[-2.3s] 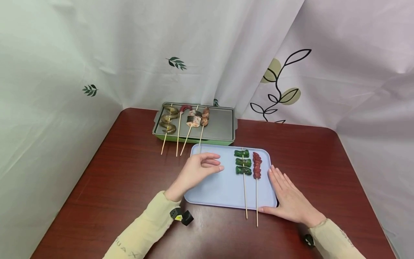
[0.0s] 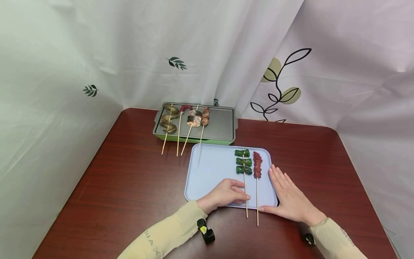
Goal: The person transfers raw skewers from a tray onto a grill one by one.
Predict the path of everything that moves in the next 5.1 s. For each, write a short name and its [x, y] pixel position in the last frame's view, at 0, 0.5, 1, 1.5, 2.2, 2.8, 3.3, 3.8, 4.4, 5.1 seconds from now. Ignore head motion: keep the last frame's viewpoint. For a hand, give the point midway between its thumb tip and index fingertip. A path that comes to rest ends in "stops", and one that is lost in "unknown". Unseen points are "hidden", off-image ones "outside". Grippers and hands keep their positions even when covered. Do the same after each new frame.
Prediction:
green pepper skewer: [245, 170] [244, 170] [246, 168] [242, 161] [233, 141] [221, 121] [217, 123] stops
left hand: [246, 195] [245, 194] [244, 193] [240, 187] [229, 169] [217, 145] [214, 142] [211, 143] [211, 145] [226, 159]

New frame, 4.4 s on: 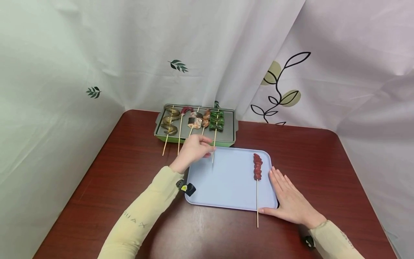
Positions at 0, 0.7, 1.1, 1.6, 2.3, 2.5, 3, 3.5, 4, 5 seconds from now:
red meat skewer: [257, 174] [257, 174] [257, 174] [257, 174] [257, 174] [258, 174] [257, 174] [257, 172] [255, 168] [244, 143]
left hand: [212, 146] [227, 160] [234, 174] [245, 189] [257, 196] [257, 196] [257, 198] [260, 196] [254, 193] [241, 170]

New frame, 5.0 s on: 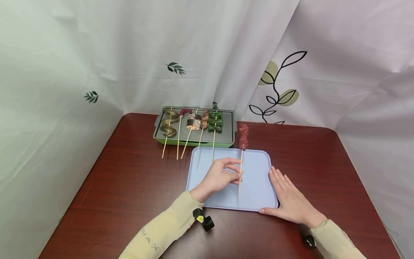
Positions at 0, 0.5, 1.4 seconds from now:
red meat skewer: [243, 143] [236, 130] [228, 125]
left hand: [240, 170] [234, 155] [226, 143]

